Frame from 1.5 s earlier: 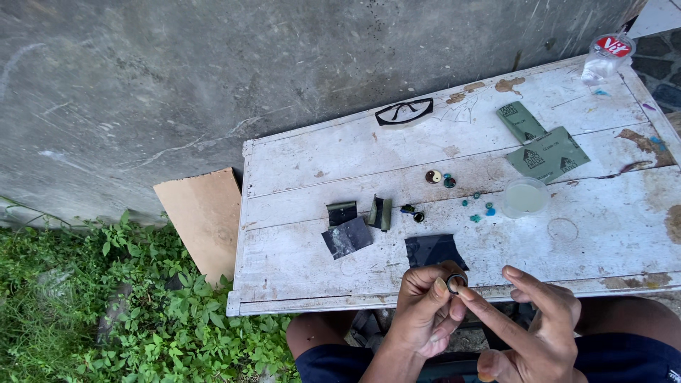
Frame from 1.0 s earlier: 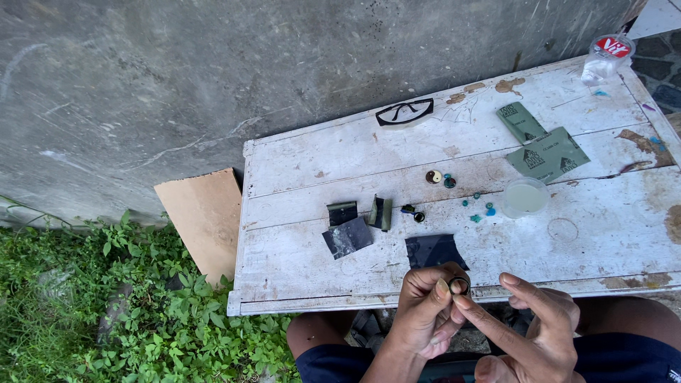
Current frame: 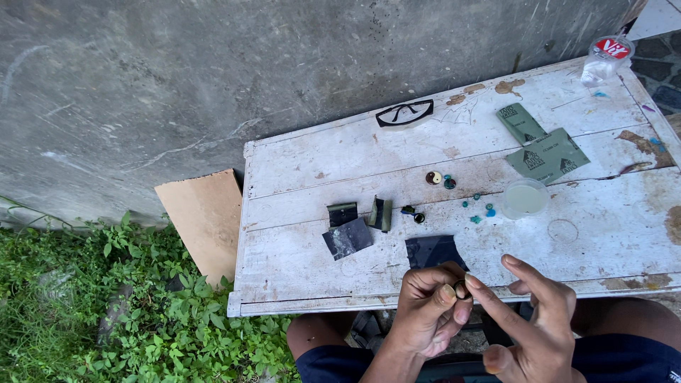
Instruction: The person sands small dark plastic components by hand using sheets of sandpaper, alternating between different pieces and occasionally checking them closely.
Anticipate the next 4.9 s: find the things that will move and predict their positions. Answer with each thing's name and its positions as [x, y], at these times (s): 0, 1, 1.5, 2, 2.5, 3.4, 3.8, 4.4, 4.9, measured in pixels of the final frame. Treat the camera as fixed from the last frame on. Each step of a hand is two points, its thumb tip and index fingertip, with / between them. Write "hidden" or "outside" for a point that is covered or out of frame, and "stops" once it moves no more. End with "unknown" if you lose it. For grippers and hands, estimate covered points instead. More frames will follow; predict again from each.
small dark plastic ring: [462, 289] [470, 277] [465, 281] [457, 291] hidden hidden hidden [461, 295] [466, 297]
left hand: [452, 290]/[464, 295] [467, 289]/[470, 281] [470, 291]/[465, 265] [463, 301]/[462, 282] [470, 308]/[465, 290] [480, 315]/[480, 299] [482, 316]/[477, 309] [469, 300]/[466, 285] [469, 303]/[467, 291]
right hand: [490, 362]/[477, 283] [480, 296]/[477, 275] [483, 281]/[472, 267] [496, 338]/[448, 293] [503, 353]/[458, 292] [510, 359]/[443, 292] [499, 360]/[454, 285] [527, 372]/[466, 295] [523, 362]/[453, 300]

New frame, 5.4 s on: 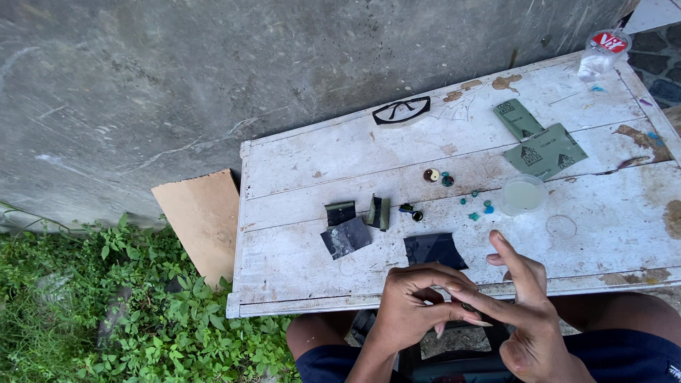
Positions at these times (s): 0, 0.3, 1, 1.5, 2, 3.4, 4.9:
small dark plastic ring: [468, 305] [469, 297] [460, 271] hidden hidden hidden hidden
left hand: [473, 307]/[463, 294] [471, 300]/[470, 289] [469, 285]/[461, 252] [421, 276]/[413, 252] [416, 282]/[401, 248] [423, 296]/[415, 253] [421, 269]/[411, 233]
right hand: [516, 355]/[457, 289] [519, 357]/[453, 298] [463, 270]/[455, 256] [528, 202]/[520, 202] [533, 198]/[521, 203] [438, 250]/[436, 238] [441, 259]/[435, 245]

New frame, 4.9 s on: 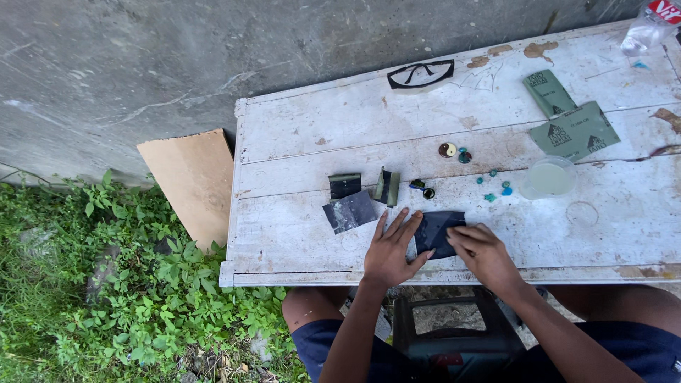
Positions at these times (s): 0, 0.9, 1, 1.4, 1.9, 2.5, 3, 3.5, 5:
right hand: [453, 241]/[447, 226] [450, 246]/[438, 238] [455, 232]/[446, 222] [453, 242]/[442, 231] [449, 241]/[441, 233] [448, 240]/[436, 227] [447, 241]/[442, 231] stops

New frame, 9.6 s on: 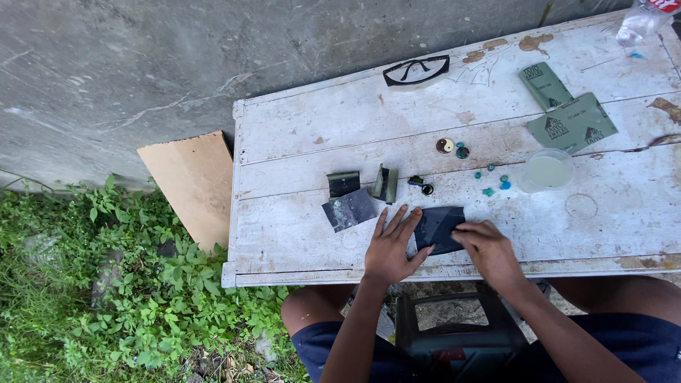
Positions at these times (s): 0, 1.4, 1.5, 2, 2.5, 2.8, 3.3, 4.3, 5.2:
right hand: [457, 238]/[448, 233] [456, 231]/[450, 220] [452, 243]/[443, 231] [456, 244]/[446, 237] [449, 256]/[433, 240] [446, 259]/[433, 235] [452, 247]/[439, 239] [451, 243]/[447, 236] [456, 234]/[451, 217]

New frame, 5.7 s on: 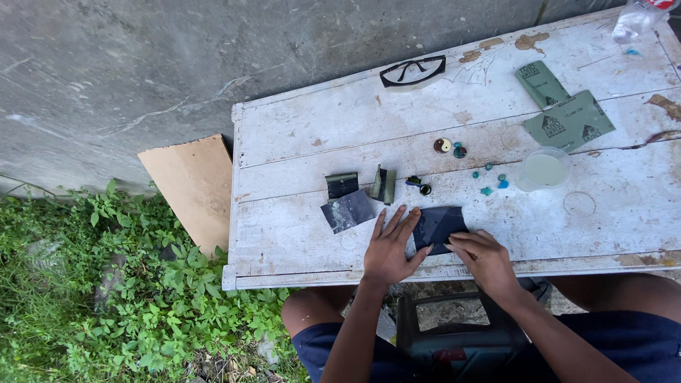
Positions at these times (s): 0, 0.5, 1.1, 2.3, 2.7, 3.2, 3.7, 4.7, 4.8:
right hand: [451, 245]/[446, 233] [453, 248]/[445, 235] [442, 241]/[433, 229] [456, 240]/[448, 225] [453, 242]/[446, 232] [453, 243]/[448, 233] [453, 251]/[446, 234] [449, 243]/[444, 233] [455, 235]/[454, 226]

